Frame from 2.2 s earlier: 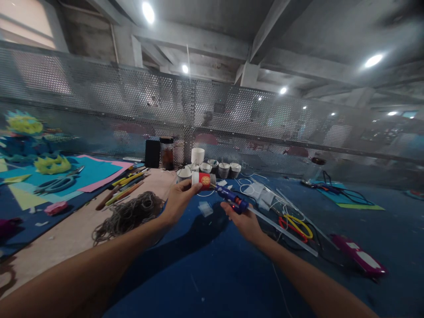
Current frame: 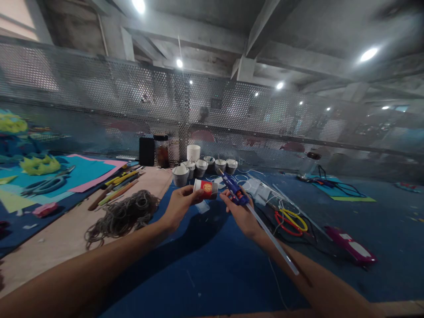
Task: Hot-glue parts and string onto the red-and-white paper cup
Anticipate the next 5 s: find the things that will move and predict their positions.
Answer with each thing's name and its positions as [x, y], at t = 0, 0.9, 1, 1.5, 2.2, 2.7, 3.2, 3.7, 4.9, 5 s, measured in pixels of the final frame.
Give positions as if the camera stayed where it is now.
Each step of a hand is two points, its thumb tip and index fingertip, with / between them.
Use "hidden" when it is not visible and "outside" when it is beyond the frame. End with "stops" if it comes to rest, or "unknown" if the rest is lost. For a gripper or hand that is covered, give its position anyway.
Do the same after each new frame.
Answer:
red-and-white paper cup: [206, 189] [214, 200] [214, 200] [213, 200] [211, 196] [203, 181] [202, 179] stops
blue hot glue gun: [235, 190] [237, 186] [236, 186] [236, 186] [235, 187] [233, 190] [229, 192] [229, 193] stops
left hand: [206, 190]/[206, 191] [214, 202]/[214, 203] [213, 202]/[214, 203] [212, 201]/[212, 203] [209, 194]/[211, 195] [202, 186]/[204, 186] [201, 185]/[201, 186] stops
right hand: [224, 193]/[226, 195] [226, 191]/[228, 193] [227, 191]/[228, 193] [228, 190]/[229, 193] [225, 191]/[227, 194] [223, 194]/[223, 205] [220, 197]/[224, 207] [220, 197]/[225, 208] [217, 199]/[220, 206] [218, 200]/[220, 206]

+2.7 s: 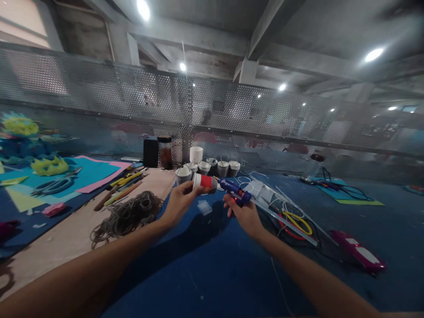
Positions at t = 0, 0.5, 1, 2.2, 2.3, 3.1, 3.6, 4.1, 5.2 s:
red-and-white paper cup: [205, 183] [205, 180] [205, 180] [203, 180] [203, 180] [203, 181] [208, 187] [213, 196] [215, 200]
left hand: [205, 187]/[207, 188] [204, 186]/[204, 188] [204, 186]/[204, 187] [202, 185]/[204, 186] [202, 185]/[204, 186] [202, 185]/[204, 185] [207, 189]/[209, 190] [215, 200]/[216, 200] [215, 204]/[217, 204]
right hand: [225, 196]/[226, 207] [223, 199]/[227, 209] [222, 199]/[227, 210] [220, 201]/[223, 208] [220, 202]/[223, 208] [226, 195]/[227, 199] [220, 200]/[222, 206] [225, 195]/[226, 198] [228, 195]/[230, 198]

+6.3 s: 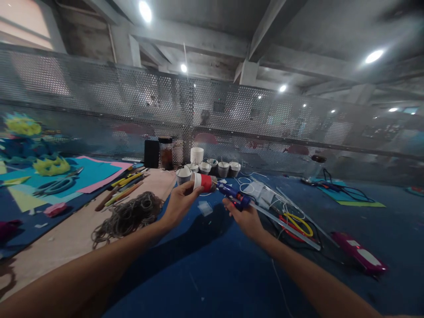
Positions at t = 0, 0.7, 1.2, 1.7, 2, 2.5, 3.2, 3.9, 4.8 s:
red-and-white paper cup: [205, 182] [205, 181] [205, 181] [204, 181] [204, 180] [204, 180] [209, 189] [211, 194] [215, 201]
left hand: [203, 188]/[207, 188] [204, 188]/[205, 190] [204, 188]/[204, 189] [203, 187]/[204, 189] [203, 187]/[203, 190] [202, 185]/[202, 189] [209, 191]/[210, 192] [211, 194]/[213, 198] [216, 203]/[218, 204]
right hand: [224, 200]/[228, 209] [224, 200]/[225, 206] [223, 201]/[225, 208] [223, 201]/[224, 208] [221, 202]/[224, 209] [220, 204]/[223, 209] [226, 196]/[227, 195] [226, 199]/[226, 198] [229, 197]/[228, 200]

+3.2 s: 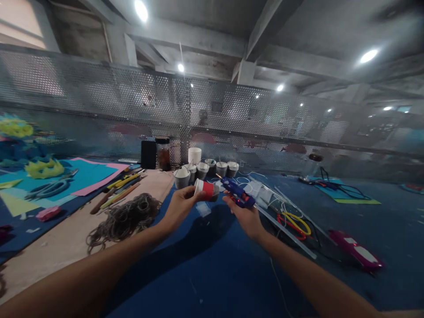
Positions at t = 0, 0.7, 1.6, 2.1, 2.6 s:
red-and-white paper cup: [207, 190] [209, 194] [213, 202] [213, 202] [210, 194]
left hand: [207, 192]/[209, 193] [209, 195]/[211, 199] [215, 204]/[217, 205] [214, 203]/[215, 204] [209, 196]/[210, 199]
right hand: [224, 197]/[225, 195] [224, 200]/[224, 199] [227, 198]/[226, 200] [228, 197]/[230, 203] [229, 192]/[232, 203]

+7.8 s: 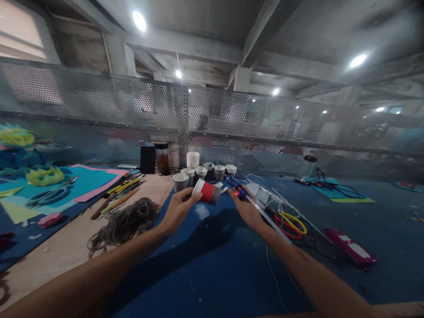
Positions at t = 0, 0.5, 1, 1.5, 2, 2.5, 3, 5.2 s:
red-and-white paper cup: [207, 192] [205, 221] [200, 229] stops
blue hot glue gun: [237, 188] [232, 207] [230, 214] [231, 218] [229, 222] stops
tangled bundle of gray-brown string: [127, 223] [127, 223] [127, 223] [127, 223] [135, 218] [154, 198] [165, 203] [159, 212]
left hand: [202, 193]/[204, 196] [202, 222]/[204, 223] [197, 231]/[195, 235] [188, 221]/[185, 234] [150, 214]/[151, 202] [157, 180]/[159, 179] [163, 184]/[172, 180] [158, 187]/[165, 184]
right hand: [231, 190]/[233, 194] [234, 213]/[235, 205] [234, 224]/[232, 210] [237, 225]/[233, 210] [238, 218]/[234, 206] [219, 202]/[217, 196] [166, 201]/[169, 195] [171, 180]/[174, 184]

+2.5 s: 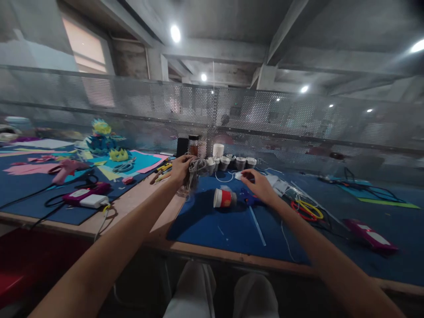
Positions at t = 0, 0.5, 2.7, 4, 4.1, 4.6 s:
tangled bundle of gray-brown string: [193, 171] [200, 176] [197, 180] stops
left hand: [196, 158]/[196, 159] [200, 162]/[205, 161] [196, 163]/[200, 163] [181, 160]/[181, 160] [182, 161]/[181, 161] [184, 162]/[184, 160]
right hand: [242, 178]/[240, 175] [201, 174]/[203, 171] [207, 157]/[208, 161] [237, 150]/[234, 144] [237, 149]/[234, 143] [230, 151]/[224, 147]

